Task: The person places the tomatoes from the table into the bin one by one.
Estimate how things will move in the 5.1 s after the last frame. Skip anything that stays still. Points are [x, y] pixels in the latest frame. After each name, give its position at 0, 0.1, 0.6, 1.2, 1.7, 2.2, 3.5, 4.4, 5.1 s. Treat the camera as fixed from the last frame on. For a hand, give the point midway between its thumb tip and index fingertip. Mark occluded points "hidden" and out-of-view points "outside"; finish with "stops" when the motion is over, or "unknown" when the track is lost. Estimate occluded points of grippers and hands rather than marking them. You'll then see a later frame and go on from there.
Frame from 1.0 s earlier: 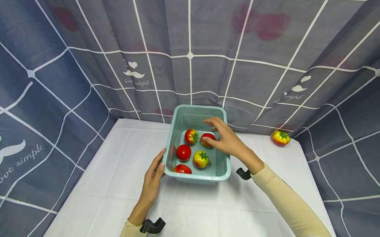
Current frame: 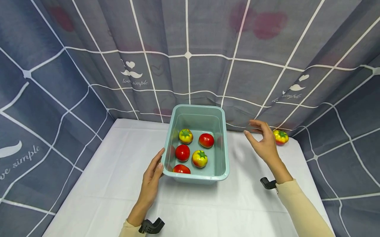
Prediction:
red and yellow tomato with green stem: [280, 137] [280, 137] [277, 136] [282, 137] [280, 136] [279, 137] [271, 131] [237, 134] [233, 137]
right hand: [248, 128] [253, 128] [273, 130] [285, 133] [282, 136] [281, 136] [274, 133] [252, 132] [230, 135]

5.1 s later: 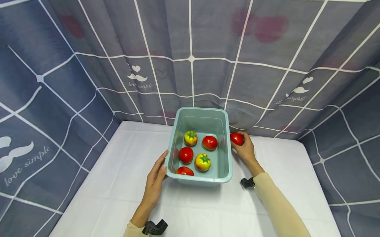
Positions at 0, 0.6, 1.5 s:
red and yellow tomato with green stem: [237, 139] [239, 132] [222, 124]
right hand: [234, 138] [236, 130] [219, 123]

